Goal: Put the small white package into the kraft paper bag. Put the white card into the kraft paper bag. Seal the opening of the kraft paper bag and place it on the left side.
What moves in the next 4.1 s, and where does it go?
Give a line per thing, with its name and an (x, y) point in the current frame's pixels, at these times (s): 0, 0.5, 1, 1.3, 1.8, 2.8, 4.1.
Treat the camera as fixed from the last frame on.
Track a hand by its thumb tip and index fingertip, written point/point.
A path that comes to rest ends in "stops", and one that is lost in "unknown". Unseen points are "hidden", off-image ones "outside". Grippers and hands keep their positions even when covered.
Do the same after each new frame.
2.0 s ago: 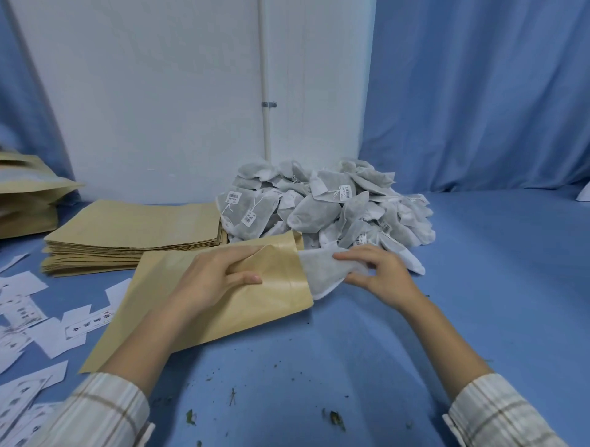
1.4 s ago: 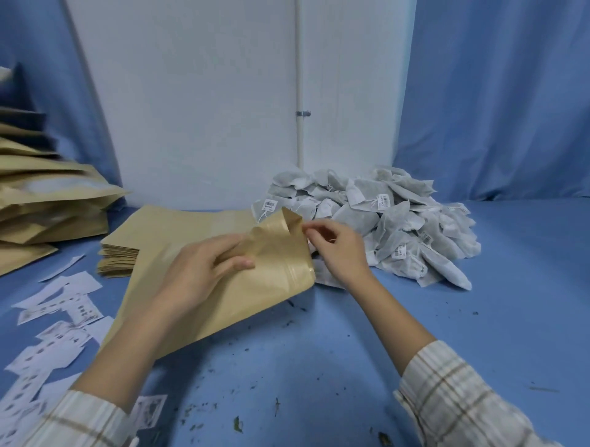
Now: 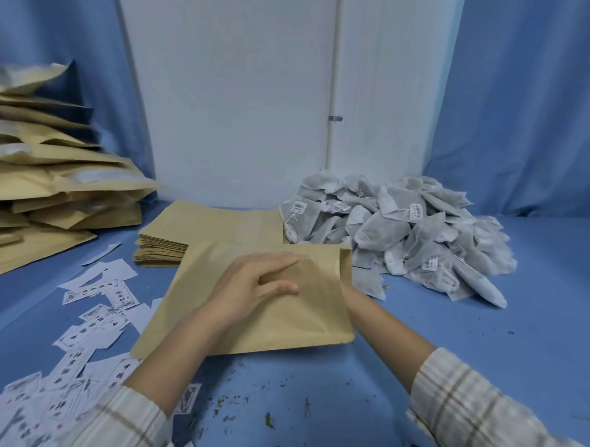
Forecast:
kraft paper bag with window: (254, 300) (102, 312) outside outside outside (201, 186) (273, 262)
white card: hidden hidden (147, 302) (169, 293) (186, 275) hidden hidden
left hand: (301, 289)/(310, 252) (187, 290)/(204, 246) (75, 324)/(90, 297) (85, 291)/(98, 286) (94, 258)/(109, 265) (180, 176)/(168, 128) (212, 145)/(217, 167)

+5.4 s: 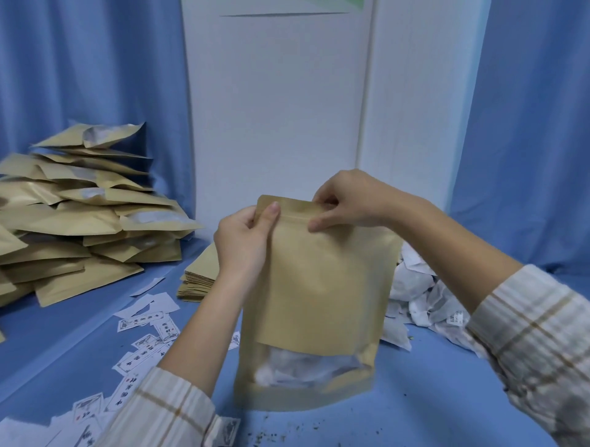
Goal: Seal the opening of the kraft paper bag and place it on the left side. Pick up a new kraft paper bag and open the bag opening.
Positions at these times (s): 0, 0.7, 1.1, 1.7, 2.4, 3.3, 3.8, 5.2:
kraft paper bag with window: (315, 304) (317, 299) (317, 296) (317, 296) (330, 298) (296, 296) outside outside
kraft paper bag with window: (205, 263) (205, 263) (205, 263) (205, 263) (205, 263) (205, 263) (205, 263) (187, 230)
left hand: (277, 200)/(261, 235) (289, 218)/(283, 222) (282, 216)/(274, 215) (289, 220)/(284, 223) (299, 214)/(301, 219) (228, 270)/(259, 282) outside/(54, 233) (215, 253)/(225, 251)
right hand: (302, 227)/(314, 221) (334, 233)/(346, 226) (359, 230)/(375, 228) (326, 226)/(336, 221) (294, 232)/(334, 219) (342, 291)/(330, 288) (16, 168)/(15, 175) (230, 281)/(216, 266)

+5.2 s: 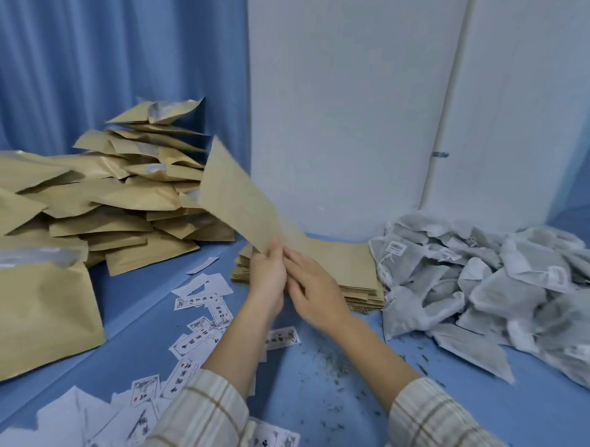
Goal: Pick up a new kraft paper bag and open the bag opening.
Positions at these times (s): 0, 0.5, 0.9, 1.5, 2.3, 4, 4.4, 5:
kraft paper bag with window: (254, 212) (325, 266) (343, 330) (383, 326) (453, 340) (477, 328) (463, 347) (392, 325)
left hand: (275, 239)/(286, 237) (251, 287)/(287, 232) (383, 282)/(340, 255) (385, 263)/(371, 268) (375, 270)/(370, 298) (442, 329)/(465, 340) (514, 333)/(494, 314) (404, 321)/(428, 273)
right hand: (290, 272)/(276, 254) (372, 244)/(372, 249) (353, 302)/(361, 307) (360, 303)/(368, 308) (376, 289)/(379, 296) (424, 305)/(393, 329) unknown

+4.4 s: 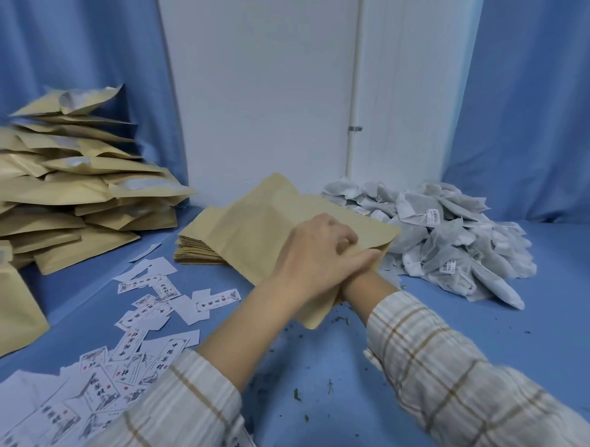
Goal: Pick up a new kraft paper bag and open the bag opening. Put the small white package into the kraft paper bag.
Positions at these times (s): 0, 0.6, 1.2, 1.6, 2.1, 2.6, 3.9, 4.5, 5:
kraft paper bag with window: (290, 240) (258, 247) (255, 268) (261, 272) (243, 269) (248, 268) (257, 265) (256, 265) (252, 268)
small white package: hidden hidden (367, 269) (344, 268) hidden hidden hidden hidden hidden
small white package: (408, 238) (408, 238) (408, 238) (408, 238) (408, 238) (367, 235) (347, 254) hidden hidden
small white package: hidden hidden hidden hidden hidden hidden (372, 223) (372, 223) (358, 237)
left hand: (368, 246)/(358, 238) (305, 257)/(319, 217) (294, 269)/(300, 233) (297, 276)/(302, 235) (283, 269)/(287, 235) (287, 265)/(289, 231) (295, 266)/(298, 230) (294, 258)/(298, 229) (295, 260)/(297, 231)

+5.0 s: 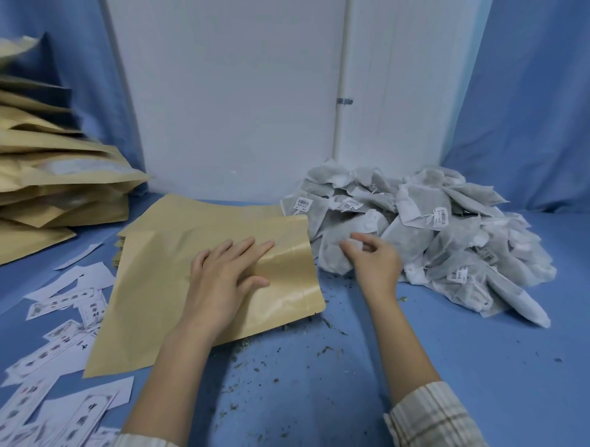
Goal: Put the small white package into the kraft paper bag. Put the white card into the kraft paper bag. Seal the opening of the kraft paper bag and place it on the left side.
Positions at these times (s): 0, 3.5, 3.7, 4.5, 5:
kraft paper bag with window: (207, 288) outside outside outside (74, 253)
left hand: (268, 274)/(271, 235) outside/(43, 310) (23, 321)/(46, 300) outside/(20, 266) outside/(13, 124)

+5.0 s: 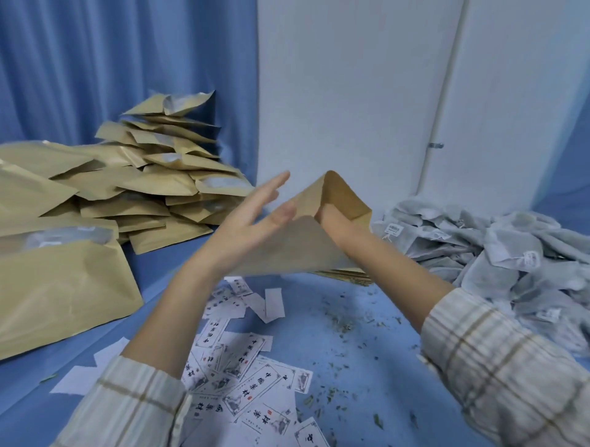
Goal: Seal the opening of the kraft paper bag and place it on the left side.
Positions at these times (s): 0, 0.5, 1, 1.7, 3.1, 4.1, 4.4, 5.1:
kraft paper bag with window: (295, 235) (350, 243) (375, 243) (405, 277) (420, 273) (397, 256) (401, 258) (402, 259)
left hand: (301, 203)/(294, 167) (357, 180)/(375, 170) (359, 166)/(376, 162) (347, 175)/(346, 183) (365, 173)/(351, 193) (347, 169)/(330, 187) (357, 168)/(342, 185) (347, 171)/(335, 189)
right hand: (298, 220)/(292, 226) (350, 199)/(350, 214) (370, 213)/(359, 218) (447, 182)/(462, 174) (386, 189)/(423, 186) (456, 199)/(480, 191) (462, 208)/(471, 194) (426, 199)/(485, 182)

